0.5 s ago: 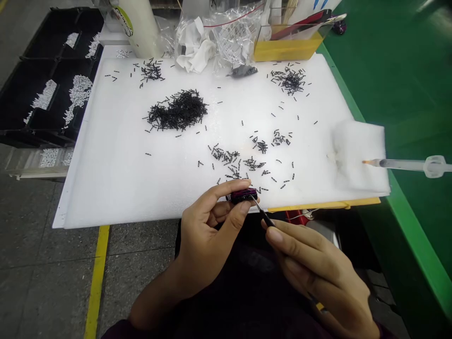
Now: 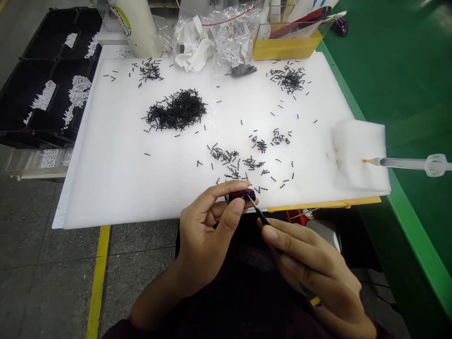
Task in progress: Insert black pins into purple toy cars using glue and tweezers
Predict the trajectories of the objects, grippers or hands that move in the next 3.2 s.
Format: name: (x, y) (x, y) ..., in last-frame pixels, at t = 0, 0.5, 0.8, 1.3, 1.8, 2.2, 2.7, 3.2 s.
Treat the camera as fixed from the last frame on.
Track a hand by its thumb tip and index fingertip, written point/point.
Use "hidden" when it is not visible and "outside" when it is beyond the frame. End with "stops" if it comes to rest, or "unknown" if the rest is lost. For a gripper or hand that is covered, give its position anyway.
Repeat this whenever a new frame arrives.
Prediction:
purple toy car: (242, 196) (238, 195) (238, 195) (237, 195) (238, 194) (241, 196) (243, 192) (246, 185)
black tweezers with yellow end: (282, 249) (280, 251) (279, 251) (310, 245) (350, 236) (343, 163) (341, 188) (314, 260)
left hand: (241, 199)/(246, 185) (237, 197)/(244, 184) (237, 197)/(245, 186) (238, 197)/(244, 186) (233, 196)/(243, 184) (247, 198)/(246, 187) (250, 194)/(249, 182) (266, 193)/(254, 176)
right hand: (277, 250)/(266, 266) (275, 251)/(265, 266) (264, 245)/(270, 250) unknown

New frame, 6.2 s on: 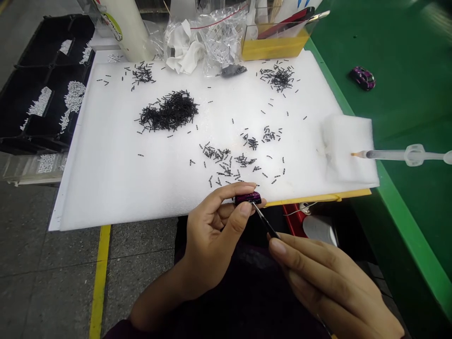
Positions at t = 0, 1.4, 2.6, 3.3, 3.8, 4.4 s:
purple toy car: (247, 199) (241, 200) (266, 197) (276, 210) outside outside
purple toy car: (363, 78) (363, 78) (363, 78) (363, 78) (424, 114) (449, 128)
black tweezers with yellow end: (291, 266) hidden (348, 245) (326, 214) outside outside
left hand: (249, 202)/(256, 190) (244, 193)/(249, 192) (274, 200)/(280, 190) (284, 206)/(288, 198) (246, 183)/(250, 177) (237, 178)/(239, 176)

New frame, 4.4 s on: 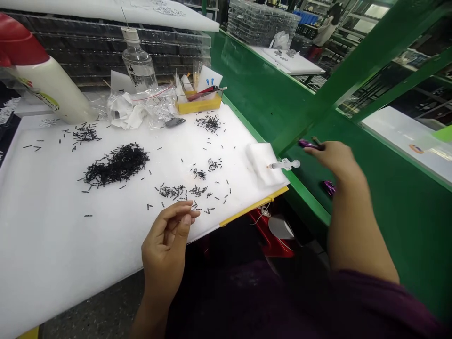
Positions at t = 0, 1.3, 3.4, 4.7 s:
purple toy car: (304, 143) (207, 216) (187, 218) (187, 212)
black tweezers with yellow end: (316, 147) (244, 187) (244, 187) (240, 206)
clear glue syringe: (283, 165) (298, 176) (270, 173) (270, 173)
left hand: (187, 211)/(189, 209) (211, 217)/(207, 209) (191, 220)/(192, 208) (204, 219)/(190, 205)
right hand: (304, 151)/(311, 156) (241, 192)/(242, 180) unknown

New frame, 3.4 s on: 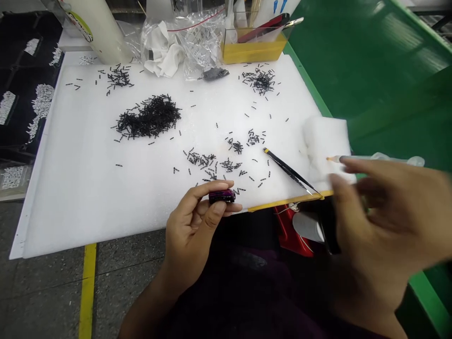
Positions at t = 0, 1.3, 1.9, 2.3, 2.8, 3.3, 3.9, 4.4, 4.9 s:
purple toy car: (222, 197) (222, 188) (224, 195) (230, 196) (241, 198) (238, 196) (235, 193) (233, 190) (232, 187)
black tweezers with yellow end: (292, 172) (302, 201) (303, 265) (294, 263) (284, 261) (280, 256) (285, 255) (302, 212) (316, 177)
left hand: (224, 199)/(229, 186) (242, 203)/(227, 181) (245, 202)/(227, 185) (244, 205)/(236, 185) (245, 205)/(246, 185) (241, 199)/(243, 185) (237, 194)/(241, 183) (234, 187)/(239, 181) (225, 186)/(237, 175)

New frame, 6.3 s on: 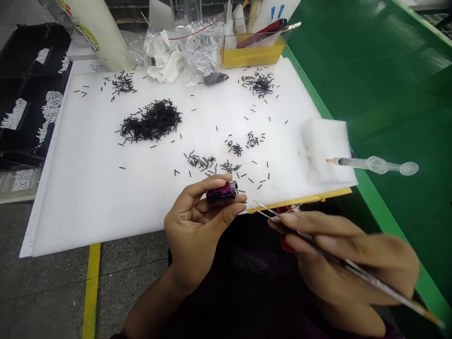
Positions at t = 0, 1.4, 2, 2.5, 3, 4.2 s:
purple toy car: (222, 192) (231, 198) (230, 200) (231, 202) (235, 194) (244, 203)
black tweezers with yellow end: (346, 264) (285, 268) (284, 264) (299, 260) (285, 246) (310, 253)
left hand: (247, 201)/(226, 186) (237, 200)/(240, 187) (234, 195)/(239, 190) (236, 198)/(241, 193) (241, 202)/(244, 181) (253, 204)/(255, 199)
right hand: (282, 236)/(316, 235) (270, 240)/(259, 259) (264, 249)/(253, 256) (254, 213)/(248, 210) (249, 199)/(241, 196) (257, 211)/(255, 197)

